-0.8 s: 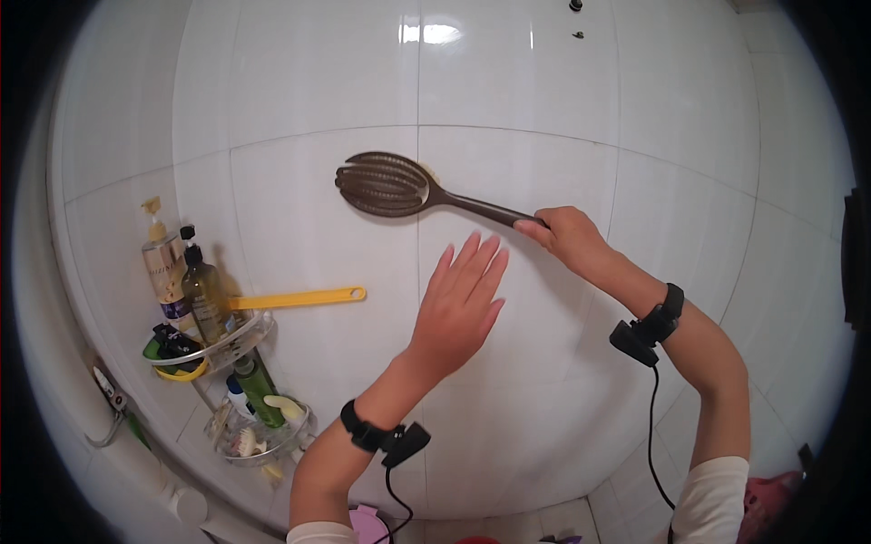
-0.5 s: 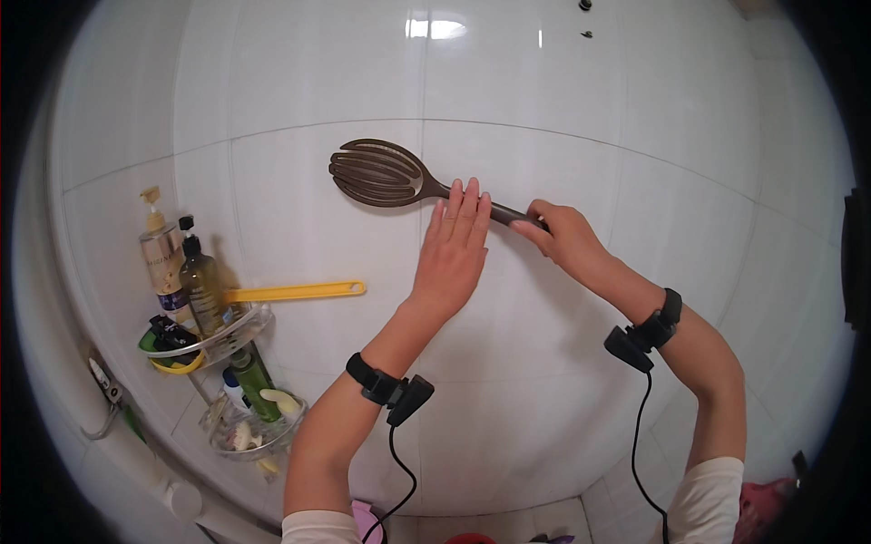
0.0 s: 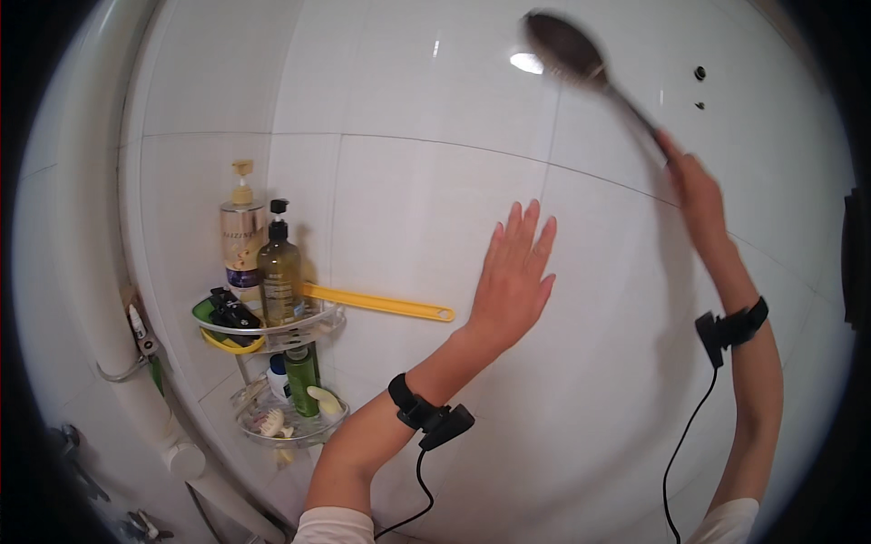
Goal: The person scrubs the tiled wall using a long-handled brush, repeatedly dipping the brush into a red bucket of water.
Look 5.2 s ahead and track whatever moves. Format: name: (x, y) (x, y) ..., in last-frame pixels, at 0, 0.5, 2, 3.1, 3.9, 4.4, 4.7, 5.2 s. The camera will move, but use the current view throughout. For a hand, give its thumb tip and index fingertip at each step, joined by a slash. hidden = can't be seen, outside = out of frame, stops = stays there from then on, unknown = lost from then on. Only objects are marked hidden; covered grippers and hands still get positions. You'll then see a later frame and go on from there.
dark brown long-handled brush: (604, 84) (510, 89) (322, 203) outside outside outside (615, 18) (698, 8)
left hand: (550, 280)/(556, 224) (401, 324)/(399, 286) (345, 311)/(346, 302) (353, 320)/(350, 302) (353, 322)/(352, 298) (349, 319)/(349, 293) (338, 318)/(338, 300) (349, 310)/(346, 295)
right hand: (676, 175)/(664, 134) (619, 147)/(583, 110) (413, 210)/(365, 205) outside outside (708, 16)/outside (628, 37)/(617, 14) (730, 56)/(723, 33)

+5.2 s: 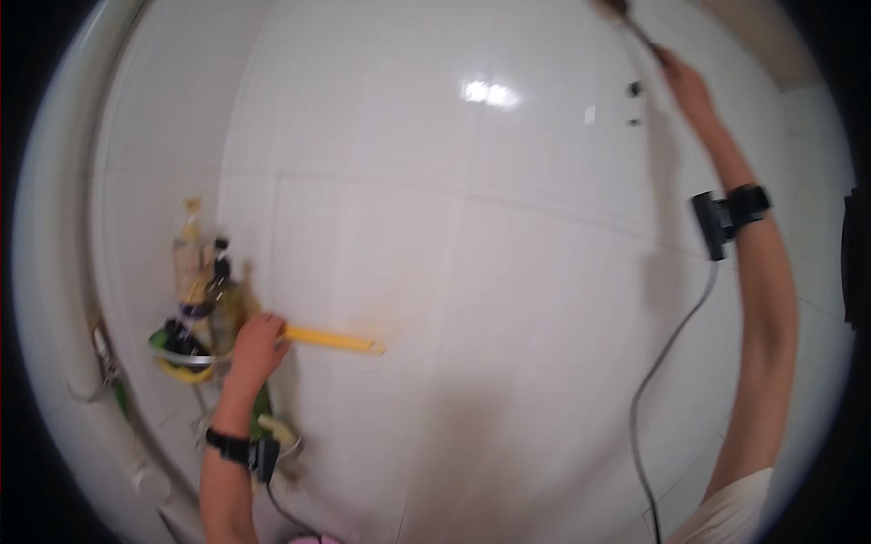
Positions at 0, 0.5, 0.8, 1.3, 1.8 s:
dark brown long-handled brush: (630, 20) (556, 43) (442, 241) (408, 192) (517, 124)
left hand: (285, 346)/(281, 331) (281, 347)/(281, 332) (270, 336)/(268, 328) (273, 345)/(271, 337) (271, 347)/(270, 337)
right hand: (664, 67)/(658, 43) (612, 114)/(600, 82) (555, 281)/(507, 267) (514, 250)/(475, 222) (580, 212)/(570, 175)

